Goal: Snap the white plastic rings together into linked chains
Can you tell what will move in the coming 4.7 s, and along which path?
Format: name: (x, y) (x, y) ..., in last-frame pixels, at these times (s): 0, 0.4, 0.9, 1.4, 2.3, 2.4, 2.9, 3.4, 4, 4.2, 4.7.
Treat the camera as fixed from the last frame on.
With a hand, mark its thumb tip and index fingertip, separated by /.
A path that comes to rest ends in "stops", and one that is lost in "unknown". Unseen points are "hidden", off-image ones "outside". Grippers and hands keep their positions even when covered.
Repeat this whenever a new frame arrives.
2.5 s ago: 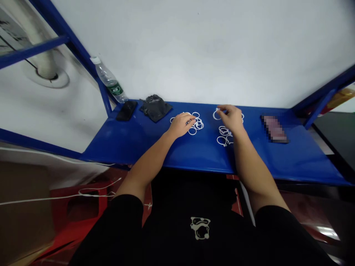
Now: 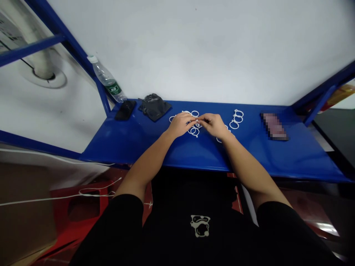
white plastic ring: (239, 114) (239, 114) (237, 113) (233, 114) (198, 122) (198, 122) (204, 121) (204, 121) (204, 121) hidden hidden
white plastic ring: (238, 119) (238, 119) (238, 119) (238, 119) (238, 119) (238, 119) (236, 121) (235, 122) (214, 113) (198, 122) (198, 121)
left hand: (197, 122)/(197, 122) (195, 121)/(195, 122) (193, 119)/(193, 119) (194, 120)/(194, 120) (195, 121)/(196, 124) (195, 121)/(196, 125) (190, 118)/(191, 116) (194, 120)/(194, 119) (195, 120)/(197, 119) stops
right hand: (198, 121)/(195, 122) (197, 122)/(195, 123) (234, 111)/(236, 107) (232, 116)/(231, 113) (197, 121)/(198, 123) (197, 122)/(198, 124) (222, 115)/(220, 110) (232, 120)/(231, 119) (212, 113)/(210, 114) (199, 120)/(198, 121) (198, 120)/(197, 121)

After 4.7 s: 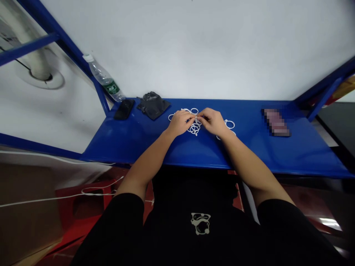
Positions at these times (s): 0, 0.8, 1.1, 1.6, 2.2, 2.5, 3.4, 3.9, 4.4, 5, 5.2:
white plastic ring: (197, 119) (203, 112) (203, 112) hidden hidden hidden hidden hidden hidden hidden hidden
white plastic ring: (230, 125) (230, 125) (228, 122) (197, 119) (198, 119) hidden hidden hidden hidden hidden hidden
white plastic ring: (223, 126) (223, 126) (223, 126) hidden hidden hidden (212, 115) (200, 119) (197, 119) (198, 119) (205, 116)
left hand: (194, 118)/(195, 119) (198, 134)/(195, 114) (198, 129)/(196, 114) (197, 120)/(196, 121) (195, 119)/(193, 123) (192, 116)/(193, 117) (195, 119)/(196, 118) (196, 121)/(197, 120) (195, 117)/(197, 117) stops
right hand: (197, 117)/(196, 119) (226, 122)/(226, 120) (225, 119)/(223, 118) (198, 116)/(196, 118) (197, 118)/(197, 120) (204, 115)/(202, 114) (215, 120)/(213, 120) (201, 121)/(200, 122) (197, 119)/(198, 121) (196, 118)/(196, 120) (203, 120)/(203, 119)

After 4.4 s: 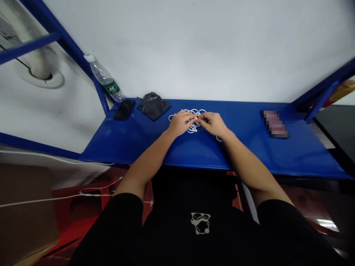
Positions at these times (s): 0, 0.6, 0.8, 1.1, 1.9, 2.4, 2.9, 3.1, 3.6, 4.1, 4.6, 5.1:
white plastic ring: (197, 120) (198, 120) (205, 117) (211, 117) stops
white plastic ring: (217, 127) (217, 127) (217, 127) (217, 127) (205, 120) (198, 121) (197, 119) (197, 120) (198, 121) (198, 121) (207, 124) (207, 124)
left hand: (195, 118)/(197, 118) (195, 118)/(197, 119) (195, 117)/(197, 117) (190, 117)/(193, 111) (195, 119)/(196, 115) (193, 119)/(196, 118) (193, 118)/(195, 117) (194, 118)/(196, 118) (195, 119)/(198, 119) (195, 118)/(198, 120) (191, 116)/(193, 113) (192, 119)/(194, 116)
right hand: (197, 120)/(198, 122) (196, 119)/(196, 121) (203, 121)/(203, 120) (219, 129)/(220, 124) (206, 118)/(203, 118) (199, 121)/(194, 122) (197, 120)/(197, 118) (197, 120)/(197, 120) (195, 119)/(199, 121) (195, 119)/(200, 121) (212, 119)/(212, 117) (217, 136)/(215, 129)

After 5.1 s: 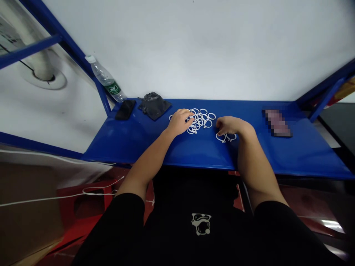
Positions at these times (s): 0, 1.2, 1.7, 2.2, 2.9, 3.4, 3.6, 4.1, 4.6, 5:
white plastic ring: (221, 136) (200, 121) (199, 121) (198, 121) hidden hidden hidden hidden hidden hidden
white plastic ring: (231, 136) hidden hidden hidden (223, 134) (201, 113) (199, 117) (199, 118) (197, 119) hidden
left hand: (193, 118)/(194, 115) (198, 121)/(199, 120) (197, 120)/(197, 122) (196, 120)/(197, 122) (192, 116)/(193, 115) (196, 117)/(197, 113) (197, 118)/(197, 116) (194, 118)/(195, 118) (194, 116)/(194, 118) (193, 133)/(188, 111)
right hand: (218, 135)/(216, 129) (202, 120)/(199, 119) (198, 120)/(199, 122) (199, 121)/(199, 122) (224, 132)/(224, 131) (201, 113)/(201, 113) (200, 117)/(200, 117) (198, 118)/(197, 117) (198, 116)/(197, 118) (193, 126)/(194, 111)

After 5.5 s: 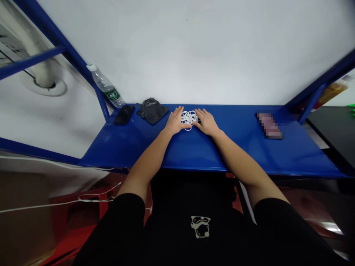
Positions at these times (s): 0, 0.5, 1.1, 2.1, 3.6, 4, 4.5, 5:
white plastic ring: hidden (187, 130) (191, 127) (193, 123) (192, 122) (206, 123) (225, 125) (225, 125)
left hand: (190, 127)/(185, 107) (189, 128)/(181, 129) (190, 126)/(187, 125) (190, 123)/(193, 120) (186, 122)/(191, 119) (181, 120)/(181, 117) (182, 118)/(185, 114) (192, 122)/(194, 122)
right hand: (191, 123)/(194, 110) (194, 126)/(194, 127) (194, 129)/(192, 127) (195, 122)/(195, 124) (194, 123)/(194, 124) (217, 117)/(222, 120) (198, 123)/(197, 117) (195, 124)/(194, 125)

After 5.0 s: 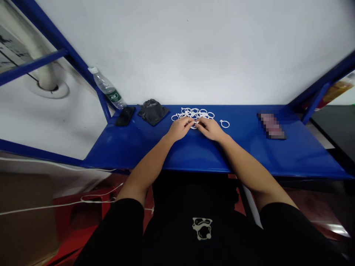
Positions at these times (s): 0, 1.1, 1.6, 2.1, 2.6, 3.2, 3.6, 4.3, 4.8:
white plastic ring: (195, 124) (218, 120) (225, 121) (232, 123) stops
white plastic ring: hidden hidden hidden hidden (201, 123) (197, 124) (197, 125) (220, 120) (220, 123)
left hand: (192, 123)/(194, 122) (193, 130)/(194, 127) (188, 127)/(189, 127) (188, 125)/(188, 124) (191, 126)/(192, 123) (192, 126)/(193, 129) (192, 126)/(192, 129) (194, 129)/(196, 128) (193, 128)/(194, 127)
right hand: (195, 124)/(195, 125) (220, 117)/(215, 116) (225, 123)/(219, 121) (205, 124)/(201, 119) (197, 126)/(198, 111) (197, 124)/(193, 120) (200, 126)/(195, 125) (220, 117)/(217, 117) (199, 131)/(195, 128)

